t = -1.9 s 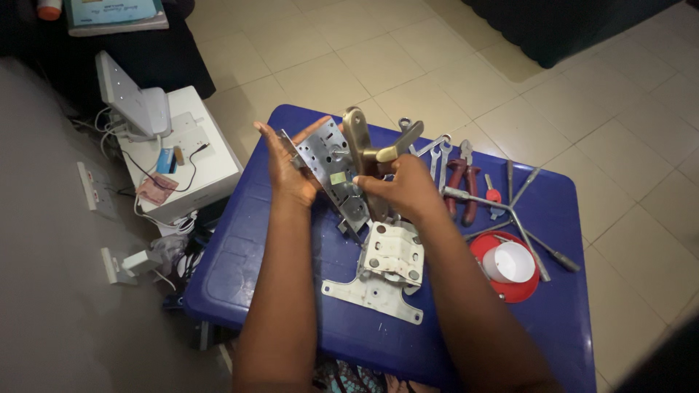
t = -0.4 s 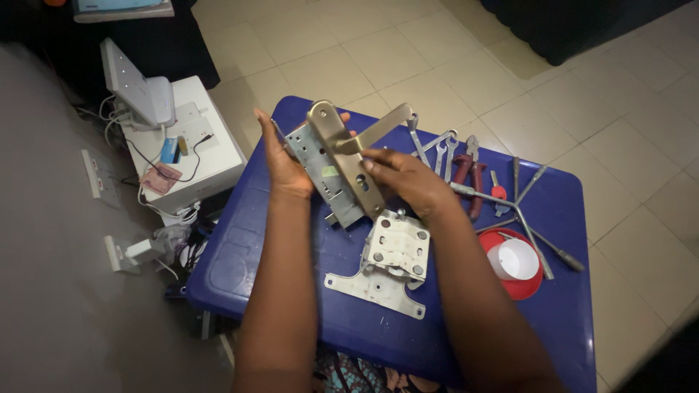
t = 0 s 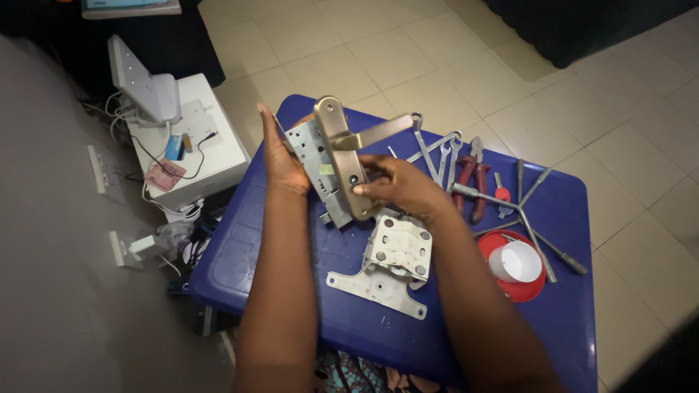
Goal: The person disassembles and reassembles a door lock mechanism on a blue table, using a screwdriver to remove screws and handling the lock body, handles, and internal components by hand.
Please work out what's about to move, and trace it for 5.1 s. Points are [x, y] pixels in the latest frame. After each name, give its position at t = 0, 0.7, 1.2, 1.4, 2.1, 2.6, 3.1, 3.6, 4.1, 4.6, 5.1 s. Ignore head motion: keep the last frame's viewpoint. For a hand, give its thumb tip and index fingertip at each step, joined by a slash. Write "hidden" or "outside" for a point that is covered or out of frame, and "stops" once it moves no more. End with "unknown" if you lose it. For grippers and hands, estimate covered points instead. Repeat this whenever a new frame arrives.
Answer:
silver mortise lock body: [317, 172] [336, 154] [335, 151] [340, 150] [342, 149] [356, 132] [352, 134] [344, 152] [367, 131] [372, 123] [409, 132]
brass door handle with backplate: [344, 155] [365, 139] [363, 138] [370, 138] [371, 137] [390, 138] [387, 138] [376, 142] [403, 149] [414, 139] [422, 161]
left hand: [254, 111]/[317, 114] [352, 136]/[330, 111] [355, 134]/[331, 111] [363, 138]/[337, 110] [366, 141]/[340, 108] [388, 146]/[344, 104] [386, 146]/[344, 105] [368, 136]/[343, 109] [400, 155]/[355, 104] [400, 171]/[370, 103] [407, 159]/[393, 102]
right hand: [357, 188]/[357, 163] [371, 170]/[365, 159] [377, 157]/[376, 147] [384, 149]/[375, 149] [382, 159]/[378, 148] [393, 150]/[384, 151] [394, 146]/[380, 152] [384, 148]/[373, 152] [396, 159]/[394, 152] [405, 150]/[389, 139] [440, 127]/[404, 116]

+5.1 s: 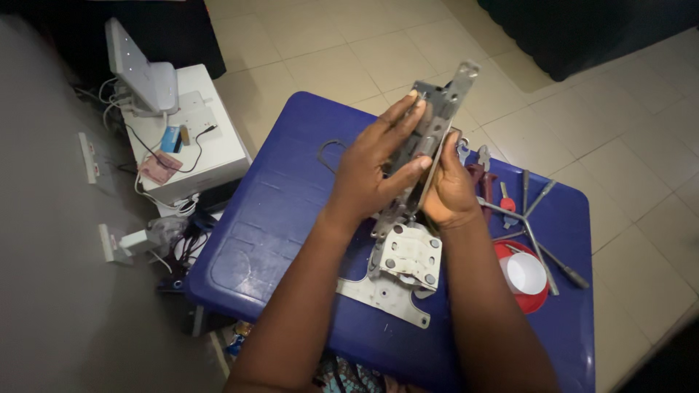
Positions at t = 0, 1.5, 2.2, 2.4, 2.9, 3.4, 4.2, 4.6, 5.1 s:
silver mortise lock body: [428, 136] [385, 142] [386, 138] [383, 143] [372, 135] [380, 139] [376, 137] [379, 138] [387, 147]
brass door handle with backplate: [436, 166] [424, 140] [425, 139] [422, 143] [428, 141] [436, 141] [470, 135] [496, 145] [456, 137]
square metal spindle: hidden [409, 129] [413, 129] [410, 131] [409, 126] [413, 125] [425, 131] [446, 134] [423, 151]
left hand: [429, 164]/[420, 106] [383, 143]/[389, 124] [385, 149]/[392, 126] [379, 146]/[385, 124] [368, 138]/[375, 121] [382, 145]/[379, 116] [372, 139]/[377, 125] [367, 134]/[377, 128] [382, 147]/[388, 127]
right hand: [456, 133]/[420, 120] [405, 154]/[392, 157] [405, 150]/[387, 154] [403, 154]/[392, 167] [411, 152]/[405, 137] [422, 146]/[415, 153] [432, 148]/[443, 127] [457, 139]/[469, 132] [420, 161]/[437, 148]

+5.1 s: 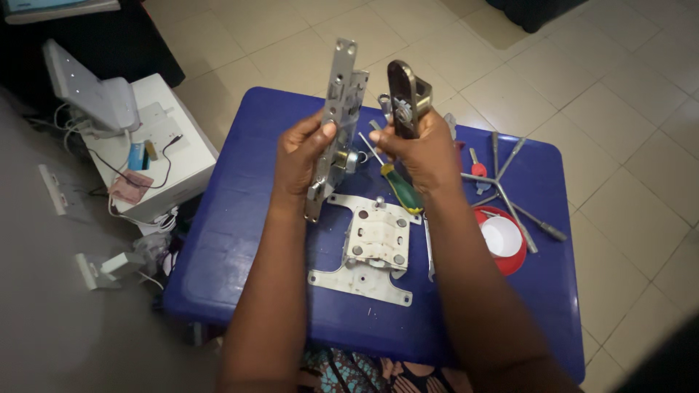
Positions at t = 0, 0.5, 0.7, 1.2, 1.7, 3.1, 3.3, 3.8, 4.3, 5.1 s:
silver mortise lock body: [339, 129] [336, 128] [330, 131] [331, 129] [334, 131] [320, 124] stops
brass door handle with backplate: [406, 107] [406, 89] [388, 65] [353, 48] [340, 54] [377, 110] [377, 113] [364, 126] [368, 123] [398, 124]
square metal spindle: [376, 127] [367, 119] [358, 107] [345, 97] [339, 100] [336, 87] [337, 87] [330, 92] [335, 92] [339, 86]
left hand: [331, 129]/[338, 107] [318, 119]/[333, 116] [303, 116]/[325, 111] [307, 122]/[327, 113] [313, 122]/[333, 111] [303, 112]/[313, 98] [303, 112]/[314, 100] [300, 113]/[314, 99] [302, 114]/[316, 103] [303, 112]/[314, 97]
right hand: [374, 137]/[389, 121] [380, 127]/[383, 112] [374, 112]/[378, 97] [357, 91]/[362, 78] [341, 96]/[347, 82] [369, 129]/[376, 109] [368, 135]/[378, 111] [353, 151]/[363, 124] [355, 143]/[367, 119] [417, 129]/[375, 111]

